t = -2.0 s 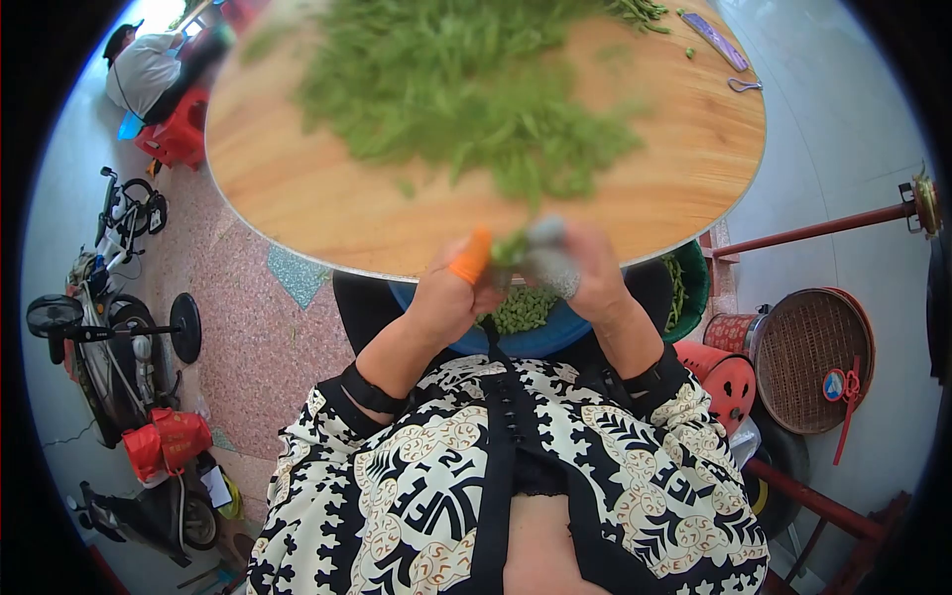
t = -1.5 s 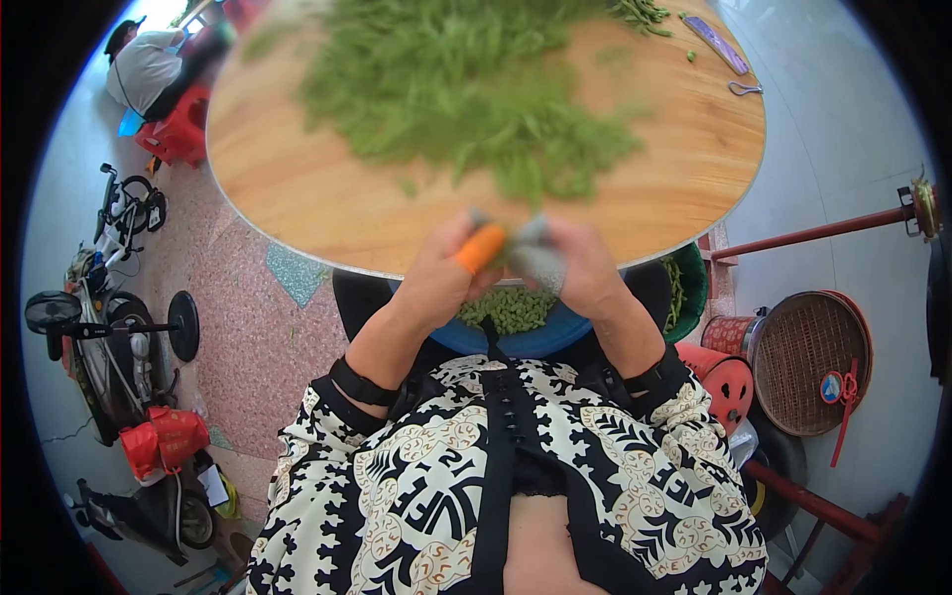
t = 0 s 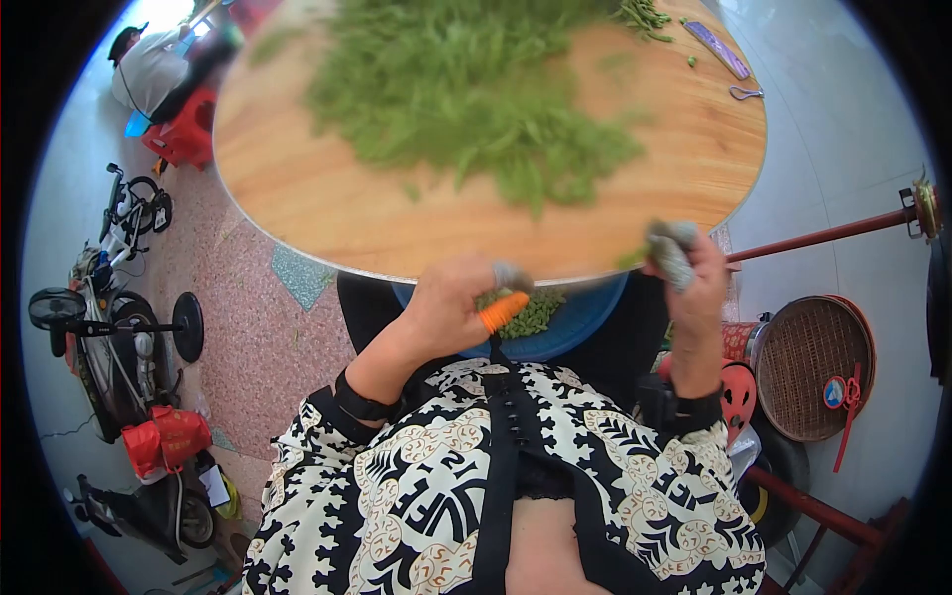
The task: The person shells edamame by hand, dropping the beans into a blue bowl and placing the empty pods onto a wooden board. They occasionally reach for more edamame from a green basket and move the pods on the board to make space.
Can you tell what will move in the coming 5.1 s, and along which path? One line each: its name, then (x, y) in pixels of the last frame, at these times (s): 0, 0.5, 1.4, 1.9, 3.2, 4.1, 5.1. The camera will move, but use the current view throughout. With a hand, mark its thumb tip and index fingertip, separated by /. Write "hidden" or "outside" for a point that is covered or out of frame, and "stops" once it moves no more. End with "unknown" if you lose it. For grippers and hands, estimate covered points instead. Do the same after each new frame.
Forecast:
left hand: (512, 295)/(520, 286) (479, 158)/(459, 147) (498, 253)/(496, 238) (499, 258)/(494, 245) (510, 242)/(513, 253) (479, 188)/(463, 179) (476, 231)/(482, 220)
right hand: (658, 242)/(653, 229) (671, 260)/(667, 243) (533, 242)/(520, 235) (530, 250)/(519, 245) (526, 254)/(521, 254) (707, 304)/(705, 293) (534, 258)/(523, 246)

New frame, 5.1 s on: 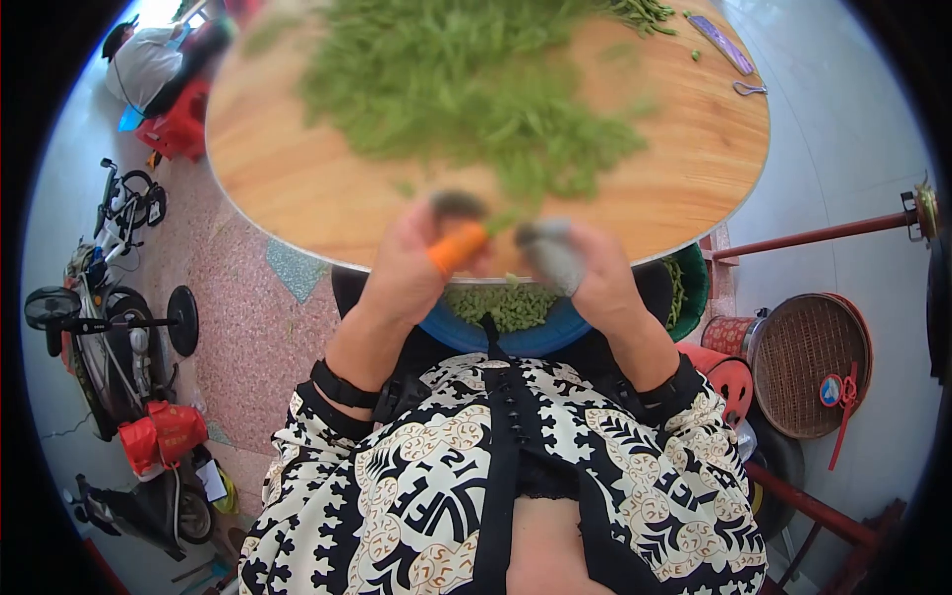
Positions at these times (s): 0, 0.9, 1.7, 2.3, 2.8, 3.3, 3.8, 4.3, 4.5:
green edamame pod: (497, 225) (510, 234) (515, 235) (525, 263) (547, 271) hidden hidden hidden hidden
left hand: (476, 227)/(481, 214) (503, 254)/(493, 228) (504, 247)/(500, 235) (503, 277)/(517, 265) (525, 269)/(520, 248) (509, 259)/(508, 238) (515, 264)/(508, 247) (513, 262)/(507, 250) (517, 265)/(507, 255)
right hand: (535, 255)/(525, 242) (522, 249)/(512, 241) (521, 255)/(517, 244) (562, 280)/(552, 265) (588, 283)/(584, 278) (564, 258)/(552, 250) (548, 259)/(536, 255) (531, 258)/(527, 251) (530, 263)/(525, 253)

